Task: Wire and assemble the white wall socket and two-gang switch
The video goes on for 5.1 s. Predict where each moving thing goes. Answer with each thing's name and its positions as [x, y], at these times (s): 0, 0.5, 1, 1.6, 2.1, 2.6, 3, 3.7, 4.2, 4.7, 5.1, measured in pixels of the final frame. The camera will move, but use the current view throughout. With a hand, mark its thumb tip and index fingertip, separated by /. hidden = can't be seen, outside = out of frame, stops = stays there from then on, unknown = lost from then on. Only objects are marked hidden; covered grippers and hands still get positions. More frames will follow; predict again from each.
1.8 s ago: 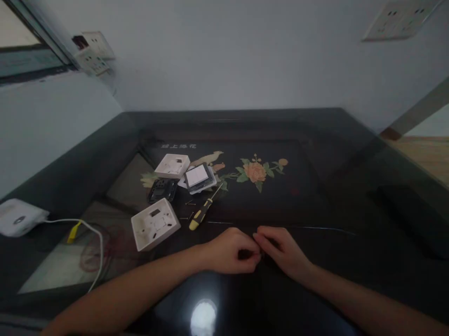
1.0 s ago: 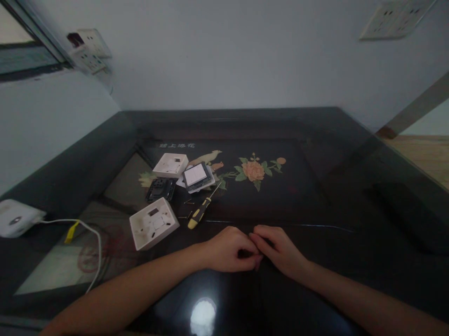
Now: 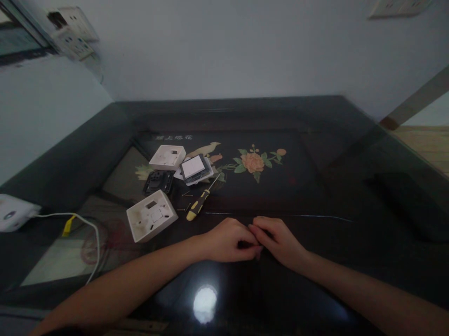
black and white socket module: [159, 183] [159, 183] [159, 183] [159, 183] [159, 183] [159, 183] [159, 183] [159, 183] [174, 185] [190, 187] [202, 189]
white square mounting box: [152, 217] [152, 217] [152, 217] [152, 217] [152, 217] [152, 217] [152, 217] [152, 217] [169, 220] [187, 224] [201, 227]
white square mounting box: [168, 157] [168, 157] [168, 157] [168, 157] [168, 157] [168, 157] [168, 157] [168, 157] [180, 159] [193, 161] [203, 163]
white and grey switch module: [194, 168] [194, 168] [194, 168] [194, 168] [194, 168] [194, 168] [194, 168] [194, 168] [208, 170] [222, 171] [234, 173]
stacked white faceplate frames: [194, 174] [194, 174] [194, 174] [194, 174] [194, 174] [194, 174] [194, 174] [194, 174] [208, 176] [223, 178] [235, 179]
yellow and black screwdriver: [200, 202] [200, 202] [200, 202] [200, 202] [200, 202] [200, 202] [200, 202] [200, 202] [193, 211] [206, 212] [229, 211]
left hand: [258, 251]/[256, 260] [257, 252]/[256, 260] [257, 252]/[255, 260] [259, 252]/[256, 262] [258, 252]/[255, 261] [258, 252]/[253, 259] [258, 251]/[254, 258] [154, 165]/[152, 157] unknown
right hand: [249, 227]/[263, 242] [248, 227]/[263, 243] [248, 226]/[262, 242] [248, 226]/[261, 243] [247, 226]/[262, 243] [249, 227]/[261, 243] [248, 226]/[262, 241] [215, 222]/[209, 216] [166, 226]/[170, 198] [190, 228]/[192, 202] [227, 230]/[222, 208]

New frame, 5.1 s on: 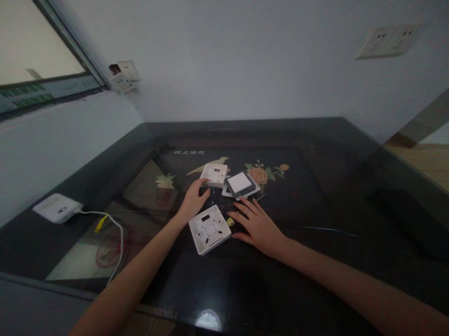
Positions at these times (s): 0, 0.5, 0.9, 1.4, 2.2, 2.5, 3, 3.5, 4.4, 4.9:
black and white socket module: [212, 197] [246, 208] [247, 211] [235, 212] [233, 213] [231, 213] [231, 214] [230, 213] [219, 207] [219, 206]
white square mounting box: [210, 230] [245, 247] [250, 250] [248, 246] stops
white square mounting box: [213, 175] [246, 182] [248, 184] [242, 185] [245, 188] stops
white and grey switch module: [240, 184] [276, 194] [283, 196] [283, 196] [282, 197] [281, 198] [285, 194] [309, 187] [304, 189] [304, 186]
stacked white faceplate frames: [241, 189] [278, 200] stops
yellow and black screwdriver: [234, 218] [271, 236] [285, 245] [301, 242] [308, 240] stops
left hand: [212, 187]/[209, 179] [246, 196]/[244, 187] [242, 201]/[245, 191] [234, 202]/[238, 194] [230, 212]/[235, 200] [229, 217]/[234, 203] [226, 218]/[231, 205] [225, 216]/[230, 204] [221, 215]/[222, 197] [207, 191]/[224, 193]
right hand: [232, 236]/[228, 215] [269, 261]/[265, 236] [278, 259]/[278, 244] [293, 249]/[292, 246] [275, 208]/[273, 185] [273, 208]/[274, 187] [276, 203]/[281, 183] [299, 191]/[306, 178] [296, 198]/[298, 179] [300, 192]/[297, 178]

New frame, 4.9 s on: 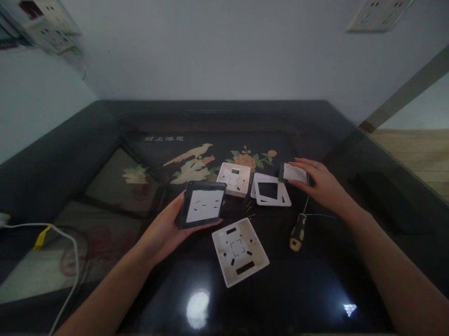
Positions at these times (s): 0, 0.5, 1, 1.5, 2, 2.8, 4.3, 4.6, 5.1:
black and white socket module: [203, 205] [213, 214] [235, 239] [236, 230] [233, 223] [240, 227] [246, 253] [241, 252] [241, 253]
left hand: [187, 187]/[208, 187] [210, 230]/[221, 203] [216, 237]/[236, 207] [232, 239]/[230, 205] [230, 241]/[228, 199] [233, 254]/[235, 201] [219, 226]/[229, 225] [221, 228]/[230, 226] [219, 230]/[230, 227]
right hand: [290, 180]/[287, 165] [252, 227]/[241, 214] [245, 240]/[253, 236] [257, 221]/[253, 207] [240, 248]/[241, 203] [244, 253]/[246, 196] [254, 277]/[241, 226] [249, 279]/[238, 227] [246, 285]/[237, 223]

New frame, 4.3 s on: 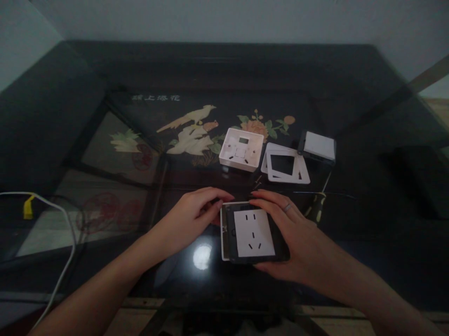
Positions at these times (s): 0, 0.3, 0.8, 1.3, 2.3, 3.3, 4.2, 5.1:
left hand: [223, 203]/[234, 202] [225, 206]/[236, 204] [223, 208]/[235, 205] [225, 207]/[234, 203] [220, 202]/[233, 202] [224, 202]/[234, 199] [241, 257]/[253, 204] [245, 259]/[255, 207]
right hand: [259, 256]/[249, 205] [254, 256]/[245, 205] [251, 261]/[244, 201] [253, 263]/[247, 200] [241, 254]/[231, 215] [268, 261]/[251, 207] [266, 253]/[259, 201] [267, 256]/[261, 206]

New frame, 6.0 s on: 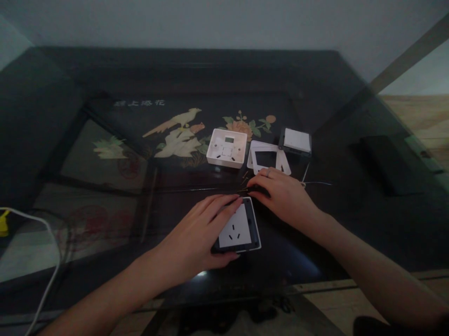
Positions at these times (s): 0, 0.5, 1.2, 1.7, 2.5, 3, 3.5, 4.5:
small metal screw: hidden [245, 192] [235, 213] [238, 219] [251, 218] [249, 222] stops
left hand: [232, 254]/[243, 202] [230, 219]/[235, 193] [228, 212]/[233, 202] [233, 218]/[235, 220] [240, 255]/[244, 199] stops
right hand: [253, 191]/[250, 188] [250, 190]/[246, 191] [246, 206]/[244, 210] [237, 224]/[237, 218] [253, 216]/[250, 218] [251, 220]/[250, 222] [250, 222]/[254, 224] [253, 219]/[252, 223]

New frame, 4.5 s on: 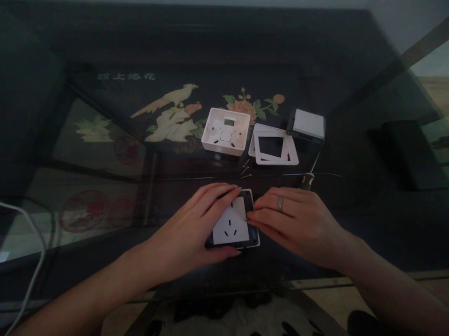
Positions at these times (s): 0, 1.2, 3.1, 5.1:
yellow and black screwdriver: [307, 181] [307, 181] [346, 193] hidden
small metal screw: [248, 218] [248, 217] [252, 219] [253, 240]
left hand: [234, 248]/[242, 192] [233, 248]/[243, 193] [235, 245]/[243, 192] [225, 204]/[235, 184]
right hand: [252, 216]/[250, 219] [255, 215]/[250, 215] [316, 200]/[410, 163] [286, 247]/[290, 244]

